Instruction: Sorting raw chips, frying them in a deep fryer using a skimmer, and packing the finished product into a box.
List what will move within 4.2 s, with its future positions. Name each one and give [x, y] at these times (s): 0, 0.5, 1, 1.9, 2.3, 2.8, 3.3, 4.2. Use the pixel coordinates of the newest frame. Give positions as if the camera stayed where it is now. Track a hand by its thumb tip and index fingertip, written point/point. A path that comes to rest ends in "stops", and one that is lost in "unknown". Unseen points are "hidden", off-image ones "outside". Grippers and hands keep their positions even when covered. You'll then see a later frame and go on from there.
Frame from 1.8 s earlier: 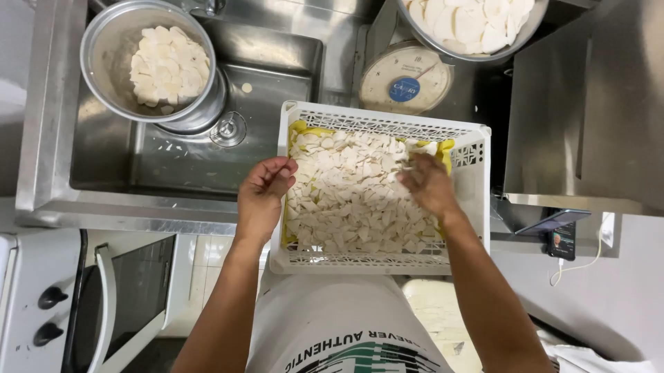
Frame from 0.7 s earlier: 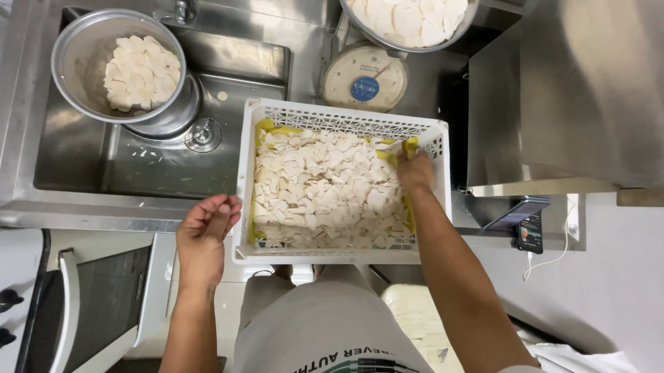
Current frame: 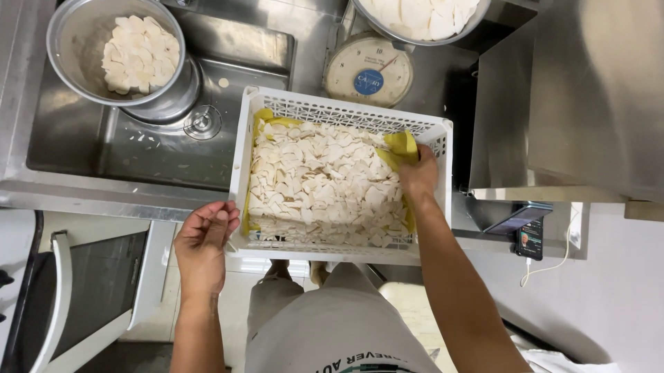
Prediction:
yellow cloth liner: [394, 153] [393, 168] [395, 166] [389, 154] [391, 157] [399, 159] [404, 165] [401, 160]
left hand: [223, 213]/[224, 204] [260, 195]/[262, 185] [267, 184]/[270, 175] [282, 190]/[284, 182] [285, 199]/[287, 191] [286, 220]/[286, 211] [312, 230]/[307, 219] [295, 233]/[296, 226]
right hand: [397, 163]/[408, 149] [399, 175]/[395, 156] [410, 169]/[407, 159] [401, 171]/[402, 156] [410, 174]/[406, 164] [396, 194]/[389, 181] [413, 225]/[418, 231] [354, 228]/[336, 210]

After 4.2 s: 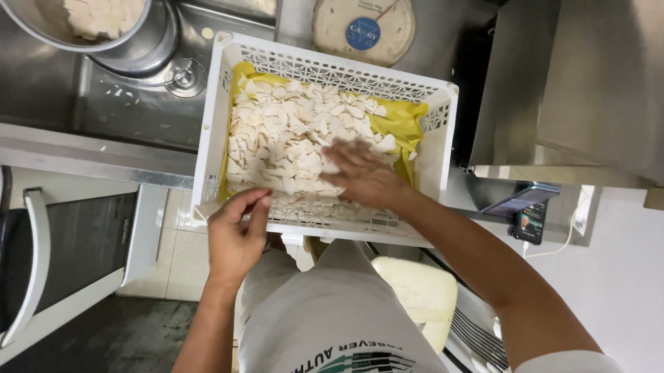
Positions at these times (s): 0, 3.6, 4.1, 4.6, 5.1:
right hand: [340, 199]/[322, 179] outside outside outside outside

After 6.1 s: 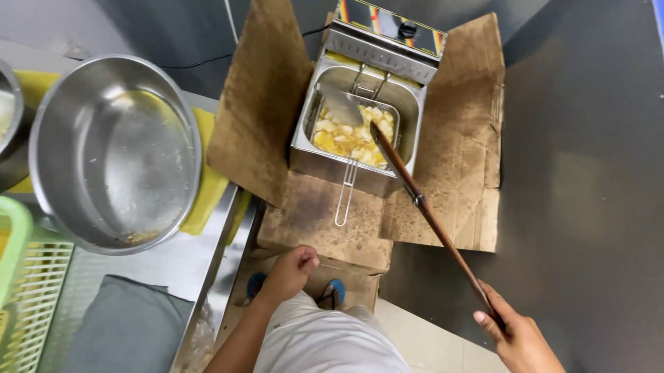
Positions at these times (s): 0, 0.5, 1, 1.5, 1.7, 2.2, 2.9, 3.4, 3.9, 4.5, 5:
long wooden-handled mesh skimmer: [419, 200] [432, 191] [434, 214] [438, 199] [415, 183] [426, 190] [427, 197] [415, 191] [407, 194] [435, 207] [428, 209]
left hand: [316, 261]/[316, 262] [343, 234]/[343, 224] [329, 233]/[340, 213] [322, 241]/[337, 220] [328, 247]/[342, 223] [325, 253]/[341, 224] [325, 249]/[341, 220] [321, 248]/[341, 220] stops
right hand: [477, 314]/[479, 280] [490, 304]/[491, 268] [517, 346]/[514, 301] [516, 335]/[517, 289] [473, 303]/[475, 265] [487, 312]/[488, 275] [490, 326]/[493, 286] [465, 312]/[468, 274] [446, 317]/[456, 282] [481, 344]/[490, 310] [477, 345]/[486, 309]

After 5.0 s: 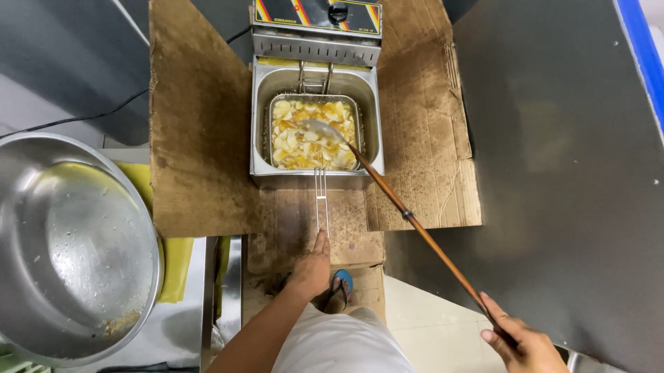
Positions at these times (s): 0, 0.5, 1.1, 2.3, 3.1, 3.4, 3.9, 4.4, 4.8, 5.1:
long wooden-handled mesh skimmer: [407, 216] [392, 217] [402, 214] [437, 233] [406, 213] [411, 213] [416, 202] [406, 189] [407, 217] [399, 204]
right hand: [486, 335]/[486, 295] [456, 331]/[457, 292] [470, 331]/[471, 293] [556, 371]/[548, 321] [486, 327]/[484, 287] [498, 333]/[497, 291] [487, 324]/[489, 285] [462, 303]/[464, 265] [482, 338]/[482, 296] [456, 319]/[461, 282]

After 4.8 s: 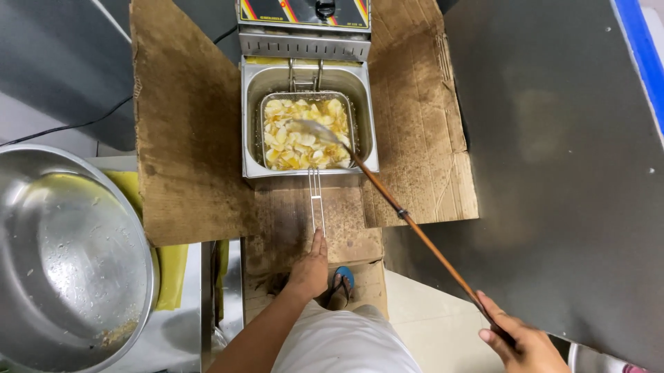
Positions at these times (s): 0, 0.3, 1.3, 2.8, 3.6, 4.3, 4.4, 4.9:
long wooden-handled mesh skimmer: [403, 213] [394, 201] [375, 207] [388, 196] [360, 194] [371, 196] [382, 199] [376, 198]
right hand: [481, 333]/[480, 291] [455, 314]/[458, 277] [438, 317]/[437, 279] [451, 301]/[448, 265] [435, 298]/[424, 264] [444, 297]/[438, 264] [456, 306]/[452, 271] [450, 306]/[447, 270]

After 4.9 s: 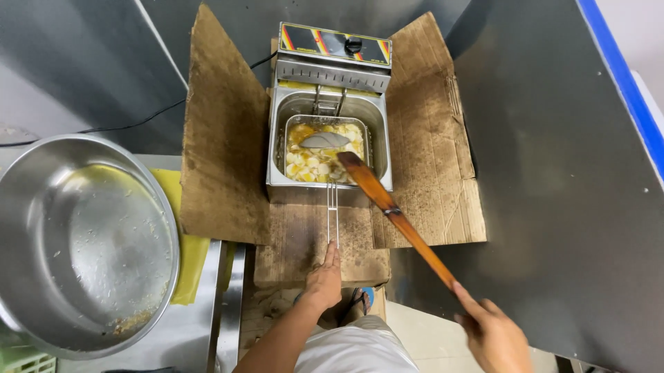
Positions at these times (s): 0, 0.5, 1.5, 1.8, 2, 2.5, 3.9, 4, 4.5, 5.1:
long wooden-handled mesh skimmer: [392, 210] [384, 214] [378, 221] [380, 220] [389, 218] [402, 229] [405, 235] [405, 234] [401, 229] [412, 233]
right hand: [461, 318]/[458, 282] [444, 324]/[444, 289] [432, 339]/[434, 302] [429, 332]/[432, 299] [436, 332]/[439, 299] [460, 342]/[463, 307] [467, 354]/[467, 317] [464, 354]/[465, 318] [451, 352]/[453, 316] [448, 360]/[456, 325]

